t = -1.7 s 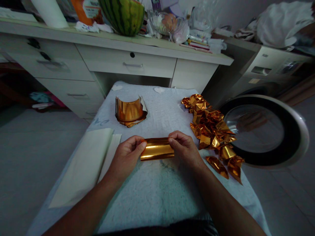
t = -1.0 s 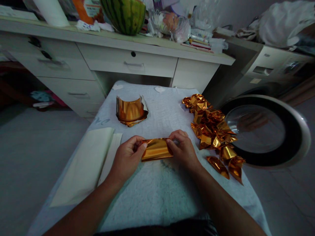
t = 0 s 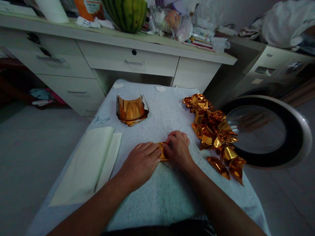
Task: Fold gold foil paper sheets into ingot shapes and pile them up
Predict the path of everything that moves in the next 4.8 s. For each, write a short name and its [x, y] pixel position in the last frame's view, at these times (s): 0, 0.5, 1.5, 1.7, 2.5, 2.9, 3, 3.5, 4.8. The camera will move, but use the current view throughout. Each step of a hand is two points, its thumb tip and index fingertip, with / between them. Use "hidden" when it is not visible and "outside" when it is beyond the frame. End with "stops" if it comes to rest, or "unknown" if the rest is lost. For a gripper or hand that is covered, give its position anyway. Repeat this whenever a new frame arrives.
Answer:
gold foil paper sheet: [161, 151] [162, 150] [161, 150] [160, 150] [155, 151] stops
left hand: [159, 157]/[163, 154] [159, 159]/[165, 154] [161, 169]/[165, 156] [162, 175]/[164, 158] [159, 186]/[160, 166] [150, 187]/[152, 170] [149, 186]/[152, 169] [146, 178]/[148, 170] [148, 170]/[151, 162]
right hand: [165, 145]/[166, 146] [166, 143]/[168, 139] [173, 145]/[165, 146] [171, 145]/[165, 146] [160, 157]/[161, 147] [158, 158]/[160, 147] [156, 158]/[160, 146] [159, 161]/[161, 146] [160, 167]/[160, 147]

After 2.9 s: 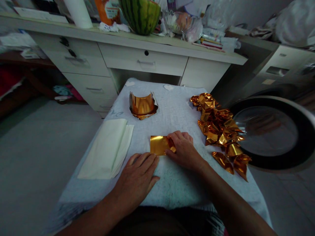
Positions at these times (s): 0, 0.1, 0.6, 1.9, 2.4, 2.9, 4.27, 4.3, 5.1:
left hand: [157, 174]/[160, 159] [156, 173]/[160, 159] [154, 166]/[156, 159] [156, 159]/[159, 153] [159, 156]/[162, 151] [158, 155]/[163, 149] [156, 148]/[154, 152] stops
right hand: [166, 150]/[168, 140] [164, 150]/[168, 140] [166, 152]/[168, 139] [167, 157]/[168, 140] [168, 157]/[169, 142] [169, 154]/[170, 145] [172, 149]/[172, 150] stops

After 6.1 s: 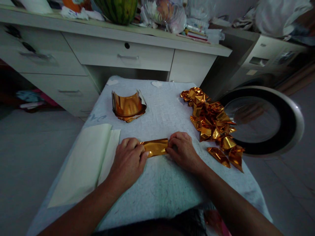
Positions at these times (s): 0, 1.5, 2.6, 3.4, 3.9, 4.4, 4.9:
left hand: [147, 151]/[145, 156] [153, 159]/[158, 156] [137, 169]/[147, 159] [137, 169]/[147, 161] [146, 158]/[146, 163] [147, 151]/[143, 135] [150, 147]/[153, 139]
right hand: [168, 149]/[169, 150] [165, 152]/[160, 152] [150, 154]/[155, 146] [173, 148]/[173, 131] [166, 147]/[165, 140] [166, 149]/[168, 150] [166, 146]/[169, 146]

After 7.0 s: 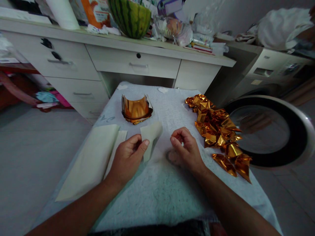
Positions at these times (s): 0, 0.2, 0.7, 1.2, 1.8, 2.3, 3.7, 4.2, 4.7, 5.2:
gold foil paper sheet: [150, 138] [159, 137] [159, 144] [159, 148] [161, 150] [161, 150] [159, 147] [158, 147] stops
left hand: [149, 142]/[147, 148] [149, 142]/[150, 146] [147, 143]/[144, 132] [148, 150]/[153, 148] [152, 153]/[163, 151] [154, 156]/[162, 150] [152, 151]/[155, 139] [150, 149]/[152, 137] [149, 150]/[143, 145] [150, 150]/[145, 145]
right hand: [170, 139]/[170, 138] [173, 137]/[169, 131] [169, 140]/[172, 134] [171, 143]/[169, 144] [176, 157]/[169, 149] [169, 157]/[167, 157] [169, 145]/[168, 147] stops

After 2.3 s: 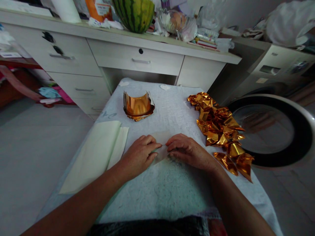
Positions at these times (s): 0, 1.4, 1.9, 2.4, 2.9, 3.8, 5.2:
left hand: [156, 153]/[163, 147] [153, 148]/[157, 136] [151, 146]/[154, 134] [150, 147]/[144, 142] [151, 147]/[146, 142] [148, 144]/[145, 142] [154, 150]/[157, 149]
right hand: [170, 154]/[168, 155] [170, 143]/[170, 145] [169, 143]/[170, 144] [170, 143]/[170, 144] [169, 143]/[170, 144] [169, 141]/[170, 143] [169, 140]/[170, 135]

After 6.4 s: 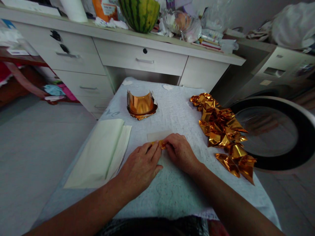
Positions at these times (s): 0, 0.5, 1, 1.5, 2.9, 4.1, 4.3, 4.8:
gold foil paper sheet: [159, 140] [158, 141] [158, 141] [161, 142] [162, 140] [165, 144] stops
left hand: [160, 165]/[162, 148] [153, 167]/[154, 152] [153, 167]/[154, 153] [152, 168]/[153, 154] [154, 147]/[158, 145] [148, 132]/[153, 130] [155, 140]/[154, 132] [153, 138]/[155, 133]
right hand: [167, 145]/[164, 146] [161, 146]/[162, 142] [159, 147]/[160, 133] [169, 145]/[171, 125] [171, 143]/[168, 142] [176, 139]/[176, 134] [175, 140]/[176, 135] [175, 138]/[177, 140]

